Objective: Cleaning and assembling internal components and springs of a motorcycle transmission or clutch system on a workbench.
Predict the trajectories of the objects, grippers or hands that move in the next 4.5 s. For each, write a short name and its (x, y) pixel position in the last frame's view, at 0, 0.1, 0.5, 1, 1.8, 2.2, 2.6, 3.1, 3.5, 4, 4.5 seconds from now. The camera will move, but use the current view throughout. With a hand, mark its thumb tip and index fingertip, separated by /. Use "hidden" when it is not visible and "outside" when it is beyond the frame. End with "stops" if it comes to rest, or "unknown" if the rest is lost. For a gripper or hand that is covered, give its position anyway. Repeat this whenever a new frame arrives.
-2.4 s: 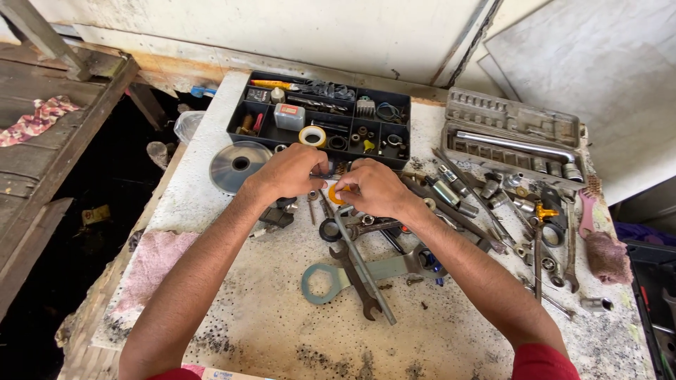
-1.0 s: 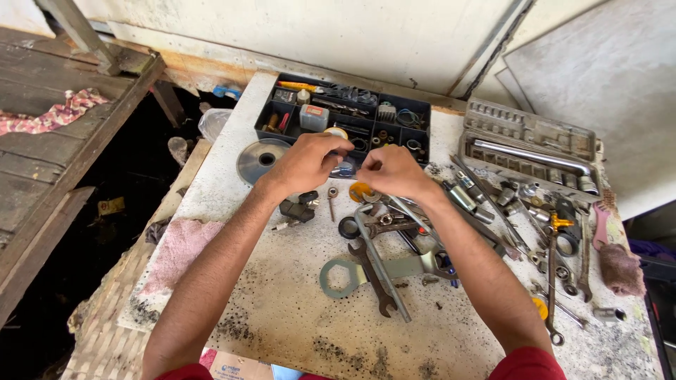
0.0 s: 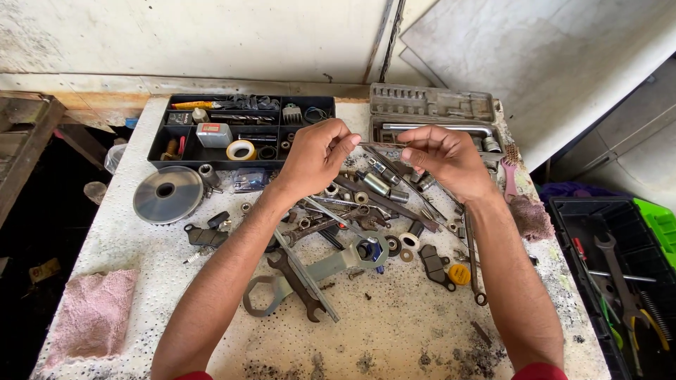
thin metal drill bit: (380, 145) (382, 145) (407, 144) (478, 153) (557, 159) (544, 146) (487, 126) (362, 99) (254, 76) (301, 96) (255, 98)
dirty dark pink rag: (530, 218) (530, 218) (530, 218) (530, 218) (533, 208) (544, 203) (547, 142) (363, 129) (359, 168) (329, 114) (322, 199)
left hand: (358, 139)/(342, 145) (361, 138)/(346, 146) (388, 154)/(378, 147) (472, 164)/(471, 150) (550, 169)/(569, 151) (543, 155)/(550, 144) (483, 129)/(482, 127) (341, 106)/(337, 109) (234, 63)/(238, 63) (304, 108)/(304, 101) (242, 87)/(248, 83)
right hand: (405, 155)/(401, 140) (404, 155)/(399, 143) (431, 147)/(432, 139) (495, 158)/(498, 149) (544, 208)/(559, 186) (548, 207)/(556, 197) (540, 144)/(544, 126) (366, 144)/(372, 112) (367, 175)/(360, 159) (321, 115)/(312, 117) (320, 207)/(313, 215)

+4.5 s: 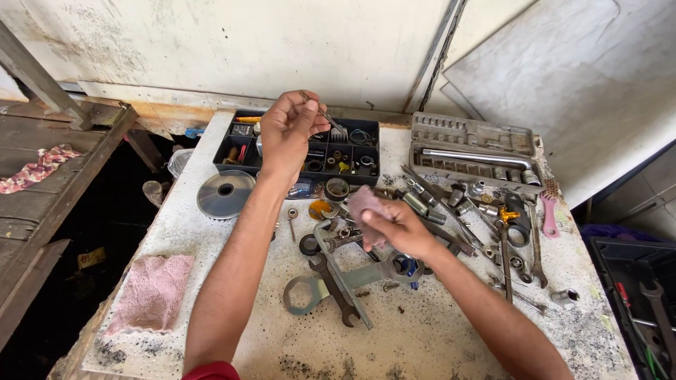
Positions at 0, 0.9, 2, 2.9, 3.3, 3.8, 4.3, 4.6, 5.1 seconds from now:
thin metal drill bit: (322, 113) hidden hidden (401, 155) (422, 164) (535, 176) (546, 191) (545, 183) (548, 178)
dirty dark pink rag: (367, 210) (380, 164) (415, 144) (423, 156) (472, 131) (595, 182) (583, 237) (568, 254) (568, 254)
pink wire brush: (549, 208) (549, 208) (549, 208) (549, 208) (549, 208) (549, 208) (549, 208) (549, 208) (559, 193)
left hand: (314, 103)/(318, 100) (345, 128)/(348, 128) (401, 148)/(402, 152) (395, 162)/(400, 167) (412, 174)/(417, 180) (521, 187)/(532, 185) (545, 192)/(551, 192) (545, 184)/(553, 184) (546, 181)/(554, 181)
right hand: (367, 216)/(359, 223) (376, 168)/(373, 165) (411, 143)/(402, 146) (417, 153)/(424, 145) (474, 135)/(473, 126) (596, 171)/(610, 173) (585, 228)/(591, 224) (579, 201)/(581, 218) (556, 208)/(575, 213)

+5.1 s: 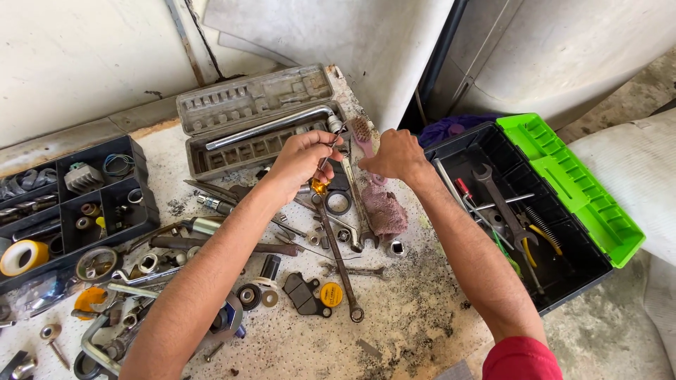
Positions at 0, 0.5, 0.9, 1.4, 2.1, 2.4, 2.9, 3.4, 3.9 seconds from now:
thin metal drill bit: (332, 145) (279, 149) (143, 196) (86, 221) outside outside outside outside (163, 206)
pink wire brush: (365, 144) (330, 118) (202, 165) (94, 221) (21, 247) (138, 175) outside (150, 184) (247, 149)
left hand: (329, 149)/(340, 143) (274, 162)/(287, 154) (140, 214)/(147, 199) outside outside outside outside outside (164, 218)/(169, 211)
right hand: (366, 164)/(386, 159) (352, 142)/(353, 150) (222, 194)/(215, 208) (85, 248)/(106, 243) outside/(38, 268) (122, 207)/(149, 215) outside (147, 225)/(151, 222) (260, 190)/(252, 196)

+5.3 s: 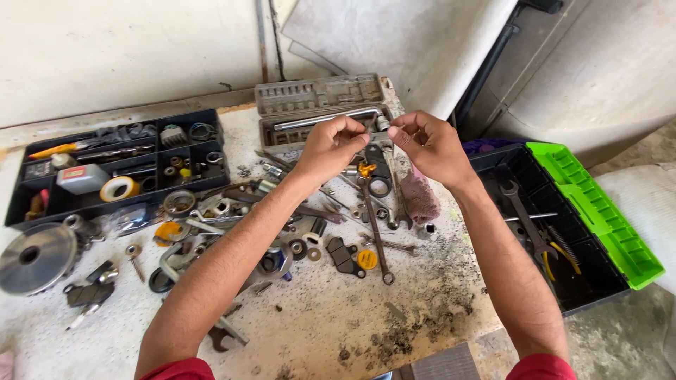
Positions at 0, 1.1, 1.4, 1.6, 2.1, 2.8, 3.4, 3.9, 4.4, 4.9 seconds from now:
thin metal drill bit: (378, 130) (136, 170) (83, 148) (77, 142) (103, 150) (101, 158) stops
left hand: (368, 137)/(366, 136) (117, 182)/(116, 172) (59, 159)/(54, 151) (57, 151)/(55, 146) (82, 157)/(81, 153) (34, 146)/(30, 140) outside outside (3, 259)/outside (19, 256)/(13, 252)
right hand: (391, 132)/(395, 128) (168, 170)/(165, 163) (115, 149)/(118, 141) (105, 140)/(107, 133) (127, 146)/(128, 143) (104, 145)/(114, 136) (85, 222)/(89, 200) (52, 249)/(59, 231) (55, 259)/(48, 249) (96, 261)/(78, 261)

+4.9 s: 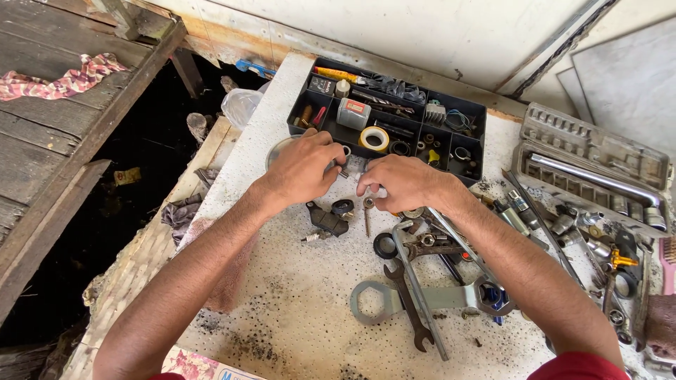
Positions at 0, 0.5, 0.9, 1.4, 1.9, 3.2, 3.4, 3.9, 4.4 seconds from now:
dirty dark pink rag: (660, 325) (660, 325) (660, 325) (660, 325) (660, 325) (641, 303) outside (668, 209) (585, 182)
small round metal bushing: (369, 202) (385, 186) (445, 172) (472, 191) (478, 183) outside outside (614, 205) (529, 153)
left hand: (337, 170)/(336, 165) (357, 176)/(359, 166) (435, 189)/(448, 160) (494, 212)/(503, 203) (507, 205)/(518, 191) outside outside (654, 225)/outside (565, 172)/(578, 150)
right hand: (380, 206)/(364, 196) (392, 199)/(384, 187) (473, 187)/(456, 163) (515, 209)/(502, 172) (524, 201)/(520, 174) (668, 311)/outside outside outside (597, 184)/(606, 169)

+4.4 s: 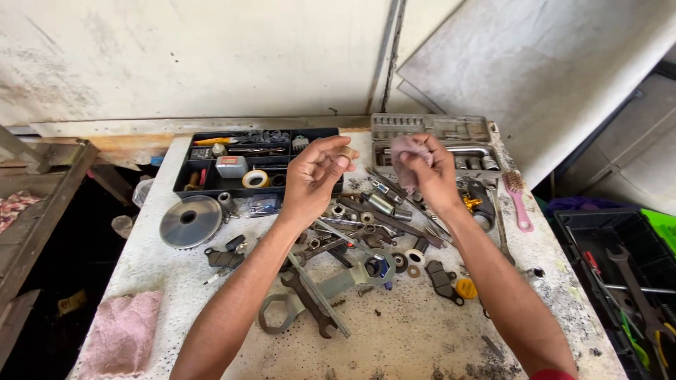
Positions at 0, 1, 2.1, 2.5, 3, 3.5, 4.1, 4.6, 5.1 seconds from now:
dirty dark pink rag: (409, 158) (370, 155) (361, 161) (348, 132) (436, 158) (550, 174) (539, 233) (560, 232) hidden
small round metal bushing: (346, 153) (329, 154) (328, 135) (346, 127) (368, 118) (495, 151) (527, 168) (517, 164) (442, 157)
left hand: (345, 159)/(349, 141) (322, 159)/(333, 143) (328, 142)/(328, 129) (339, 146)/(341, 133) (368, 122)/(369, 109) (496, 157)/(499, 146) (525, 169)/(533, 161) (511, 170)/(514, 159) (442, 167)/(434, 153)
right hand: (405, 157)/(405, 144) (365, 150)/(378, 137) (359, 161)/(363, 145) (347, 130)/(351, 116) (434, 157)/(435, 141) (540, 168)/(542, 160) (527, 216)/(538, 216) (534, 166)/(525, 171) (449, 162)/(441, 156)

